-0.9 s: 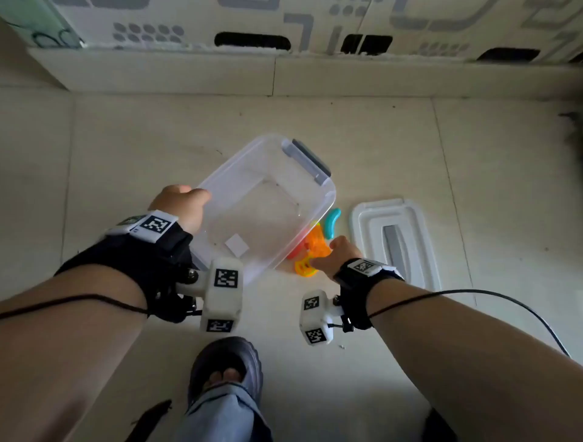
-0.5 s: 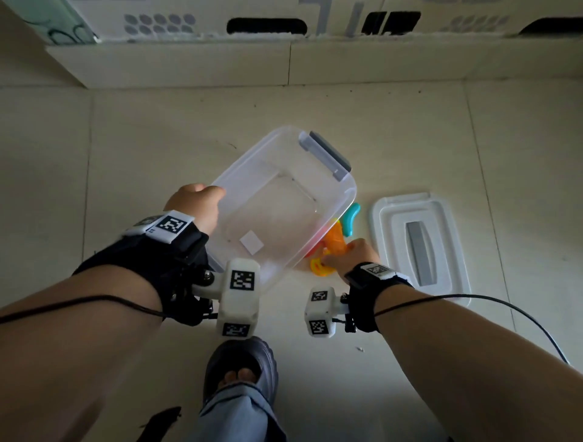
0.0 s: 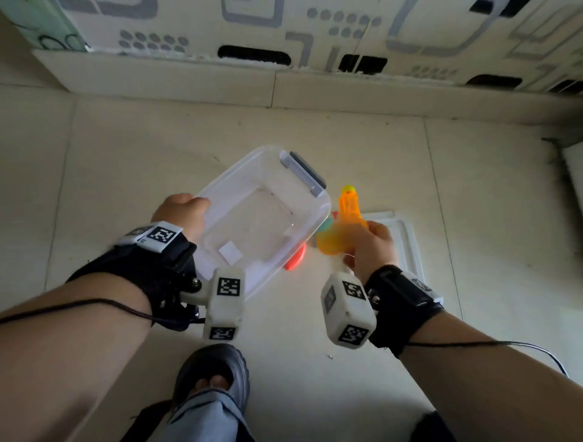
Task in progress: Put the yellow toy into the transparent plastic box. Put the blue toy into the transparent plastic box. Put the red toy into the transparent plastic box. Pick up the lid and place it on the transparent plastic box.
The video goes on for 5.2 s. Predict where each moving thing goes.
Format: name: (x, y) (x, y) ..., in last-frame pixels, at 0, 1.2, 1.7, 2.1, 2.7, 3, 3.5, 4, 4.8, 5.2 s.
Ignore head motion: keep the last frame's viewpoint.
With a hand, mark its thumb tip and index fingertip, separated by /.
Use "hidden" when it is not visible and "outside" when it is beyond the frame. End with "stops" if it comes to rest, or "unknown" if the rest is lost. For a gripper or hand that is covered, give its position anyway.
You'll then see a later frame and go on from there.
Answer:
transparent plastic box: (256, 221) (260, 222) (256, 229) (258, 226) (260, 223) (258, 226) (257, 227) (269, 226) (293, 220) (291, 220)
yellow-orange toy water gun: (344, 224) (259, 217) stops
blue sausage-shaped toy: (325, 224) (327, 225) (328, 202) (291, 205) stops
red sausage-shaped toy: (296, 257) (296, 257) (296, 257) (296, 257) (301, 260) (327, 244) (304, 229) stops
box lid with gray handle: (401, 251) (401, 251) (401, 251) (401, 251) (401, 251) (401, 251) (401, 251) (401, 251) (395, 265) (400, 269)
left hand: (205, 199)/(202, 213) (205, 206)/(198, 197) (208, 208)/(206, 201) (207, 207)/(204, 197) (207, 207)/(198, 196) (208, 207)/(200, 198) (215, 210)/(208, 201) (229, 202)/(227, 203) (277, 183)/(253, 175) (275, 186)/(254, 174)
right hand: (336, 226)/(343, 229) (313, 255)/(310, 243) (312, 228)/(311, 203) (329, 231)/(331, 223) (295, 271)/(293, 266) (317, 255)/(314, 239) (295, 226)/(292, 195) (363, 249)/(368, 235) (381, 280)/(385, 277) (383, 280)/(390, 282)

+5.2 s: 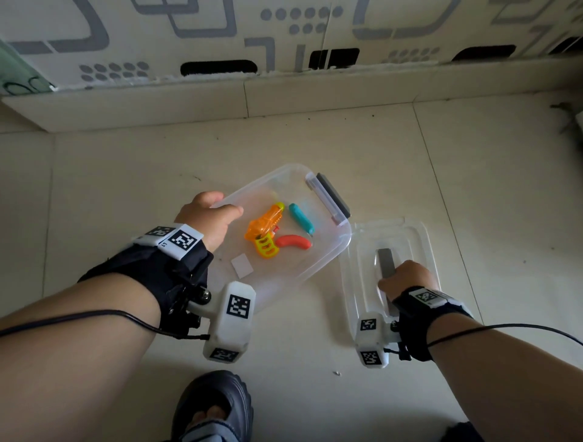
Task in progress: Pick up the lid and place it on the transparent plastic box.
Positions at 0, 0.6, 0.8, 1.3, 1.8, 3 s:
transparent plastic box: (271, 235) (254, 244) (229, 258) (258, 253) (254, 249) (257, 230)
box lid with gray handle: (390, 278) (366, 220) (290, 216) (234, 251) (236, 246) (244, 225)
left hand: (246, 204)/(229, 191) (197, 229)/(182, 217) (184, 236)/(167, 230) (179, 238)/(191, 266) (196, 272)/(194, 274) (202, 251)/(184, 221)
right hand: (385, 285)/(393, 286) (368, 235)/(377, 214) (319, 220)/(306, 198) (274, 237)/(249, 228) (274, 226)/(285, 196) (329, 214)/(328, 185)

